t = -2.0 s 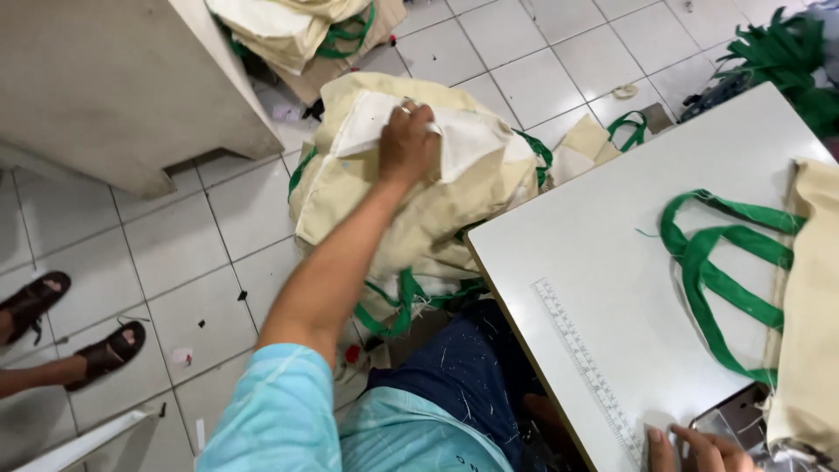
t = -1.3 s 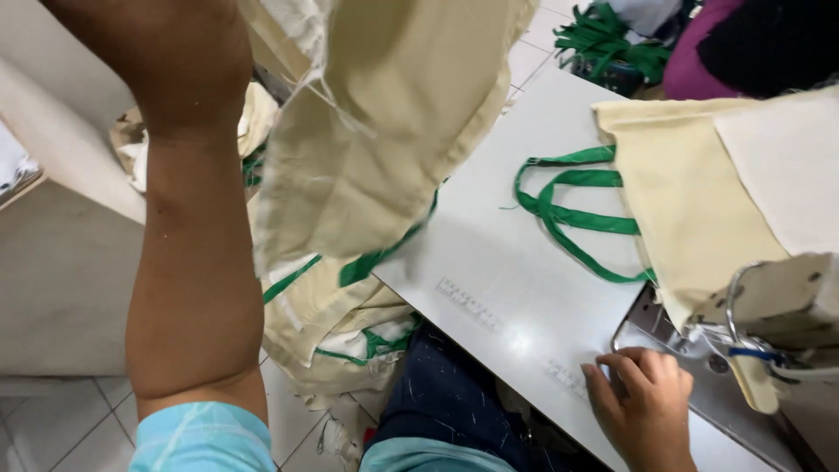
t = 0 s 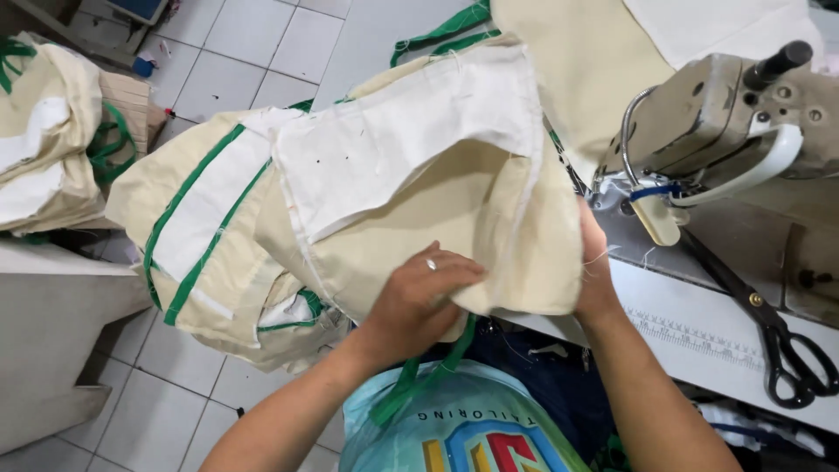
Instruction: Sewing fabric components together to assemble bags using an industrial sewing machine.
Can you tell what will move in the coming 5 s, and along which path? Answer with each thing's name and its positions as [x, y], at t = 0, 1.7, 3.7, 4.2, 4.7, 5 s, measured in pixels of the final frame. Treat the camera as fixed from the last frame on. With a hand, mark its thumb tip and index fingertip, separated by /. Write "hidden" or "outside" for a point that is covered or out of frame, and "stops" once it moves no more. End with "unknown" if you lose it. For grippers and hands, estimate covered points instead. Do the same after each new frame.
cream and white bag panel with green handles: [426, 190] [257, 255] [401, 181] [517, 236] stops
left hand: [470, 295]/[482, 279] [94, 31]/[98, 49] [479, 236]/[529, 143] unknown
right hand: [541, 224]/[540, 201] [444, 344]/[456, 358] [643, 390]/[650, 338] outside outside outside

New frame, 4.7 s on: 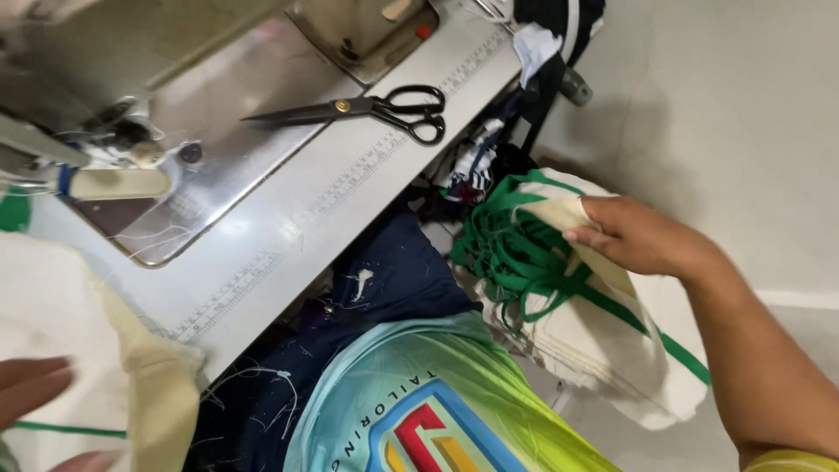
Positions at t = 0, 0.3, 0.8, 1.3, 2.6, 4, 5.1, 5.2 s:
cream and white bag panel with green handles: [79, 341] [79, 341] [58, 417] outside [157, 391] outside outside outside
cream and white bag panel with green handles: [616, 269] [426, 386] outside outside outside outside [6, 462] outside
left hand: [180, 448]/[147, 346] outside/[290, 300] outside outside outside [94, 324]/[101, 331] outside outside
right hand: [572, 233]/[597, 239] [545, 402]/[481, 377] outside/[108, 465] [124, 464]/[93, 411] [209, 291]/[199, 281] [213, 272]/[200, 286] [247, 276]/[249, 274] [244, 284]/[247, 286]

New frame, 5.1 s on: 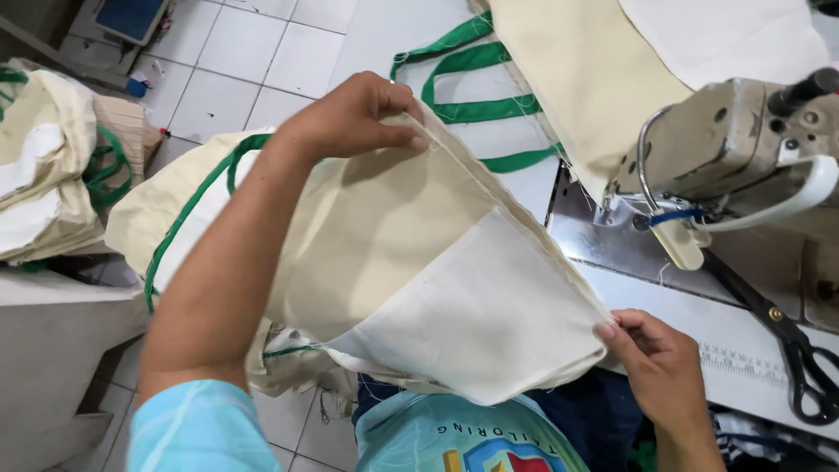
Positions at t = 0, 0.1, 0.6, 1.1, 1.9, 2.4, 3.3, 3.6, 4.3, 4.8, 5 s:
cream and white bag panel with green handles: [492, 190] [483, 177] [490, 186] [526, 211] [474, 197] [473, 155] [518, 181] [522, 177] [510, 180] stops
cream and white bag panel with green handles: [426, 256] [426, 258] [435, 263] [448, 247] [402, 270] [400, 247] [439, 255] [438, 259] stops
left hand: [421, 144]/[421, 139] [421, 139]/[418, 136] [427, 145]/[430, 147] [501, 166]/[519, 93] [442, 182]/[424, 179] [253, 57]/[232, 53] [349, 84]/[331, 86] [360, 90]/[342, 81] [372, 122]/[370, 119] [367, 117]/[363, 131] [369, 120]/[351, 131]
right hand: [603, 325]/[600, 323] [605, 332]/[601, 333] [623, 342]/[620, 347] [575, 288]/[581, 294] [489, 307]/[509, 272] [604, 304]/[597, 289] [589, 304]/[593, 304] [597, 284]/[604, 284] [600, 275]/[615, 280] [602, 279]/[618, 258] [605, 278]/[610, 274]

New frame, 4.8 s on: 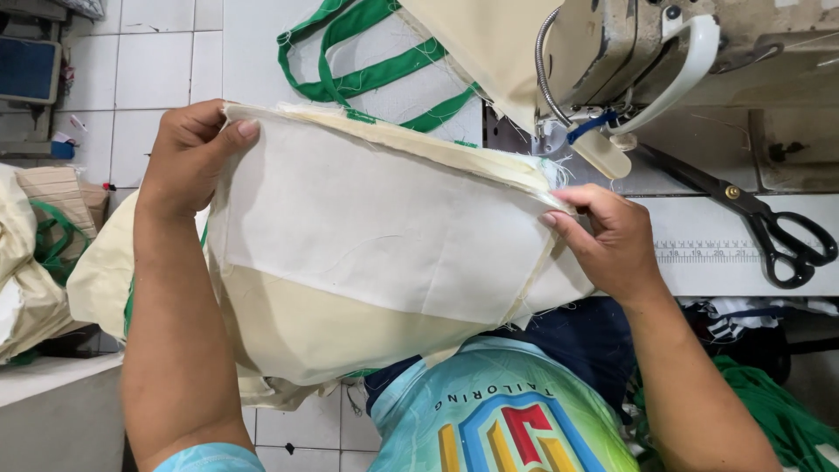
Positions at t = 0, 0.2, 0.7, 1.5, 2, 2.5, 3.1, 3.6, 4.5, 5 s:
cream and white bag panel with green handles: [419, 144] [420, 146] [438, 164] [358, 151] [252, 176] [295, 194] [314, 193] [373, 157] [502, 176] [493, 177]
cream and white bag panel with green handles: [374, 249] [373, 250] [381, 261] [390, 288] [322, 358] [328, 358] [353, 361] [422, 315] [431, 259] [420, 262]
left hand: [253, 124]/[255, 140] [257, 126]/[242, 144] [257, 136]/[262, 140] [219, 203]/[222, 213] [234, 263]/[246, 274] [282, 271]/[303, 266] [346, 270]/[328, 253] [347, 221]/[355, 210] [302, 133]/[281, 138] [290, 128]/[267, 134]
right hand: [550, 218]/[561, 192] [554, 216]/[558, 210] [560, 214]/[569, 201] [566, 235]/[584, 196] [309, 227]/[290, 229] [342, 234]/[330, 239] [356, 249]/[347, 246] [433, 238]/[414, 198] [622, 277]/[623, 269] [627, 262]/[615, 264]

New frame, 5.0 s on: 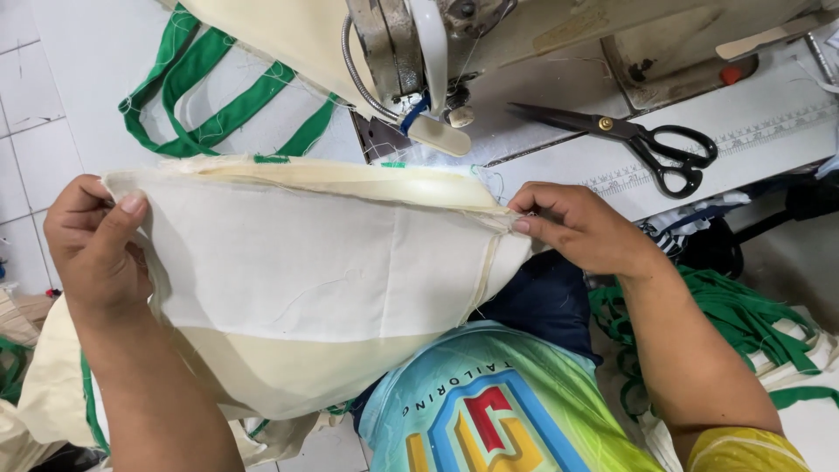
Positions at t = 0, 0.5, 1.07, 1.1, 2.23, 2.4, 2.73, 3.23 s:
cream and white bag panel with green handles: [361, 182] [355, 184] [346, 177] [345, 177] [343, 176] [346, 174] [336, 177] [354, 186]
left hand: [137, 198]/[115, 212] [141, 197]/[129, 206] [145, 192]/[132, 207] [144, 193]/[132, 207] [145, 192]/[133, 204] [141, 192]/[133, 200] [141, 194]/[130, 207] [139, 197]/[131, 211]
right hand: [517, 222]/[508, 227] [512, 219]/[502, 229] [459, 237]/[481, 213] [461, 236]/[481, 216] [472, 228]/[490, 226] [475, 228]/[496, 228] [476, 225]/[500, 231] [489, 236]/[492, 231]

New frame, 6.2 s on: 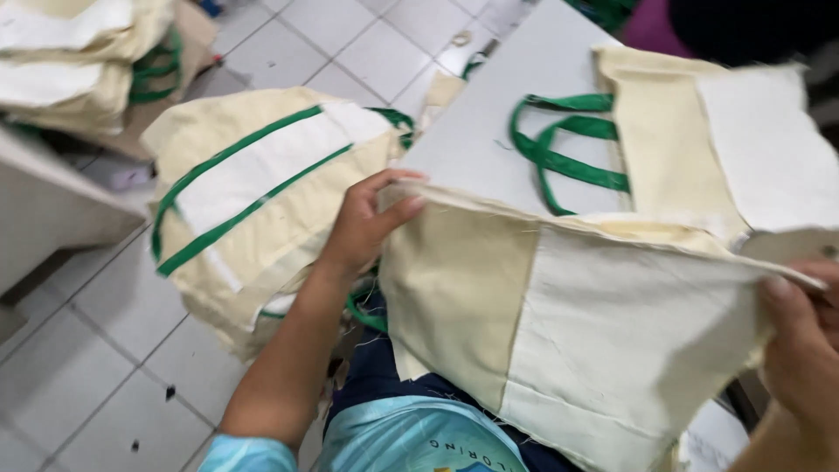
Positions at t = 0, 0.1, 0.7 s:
cream and white bag panel with green handles: [629, 231] [638, 232] [473, 292]
cream and white bag panel with green handles: [557, 328] [555, 330] [380, 181]
right hand: [775, 278]/[773, 280] [772, 280]/[783, 275] [482, 392]/[479, 395]

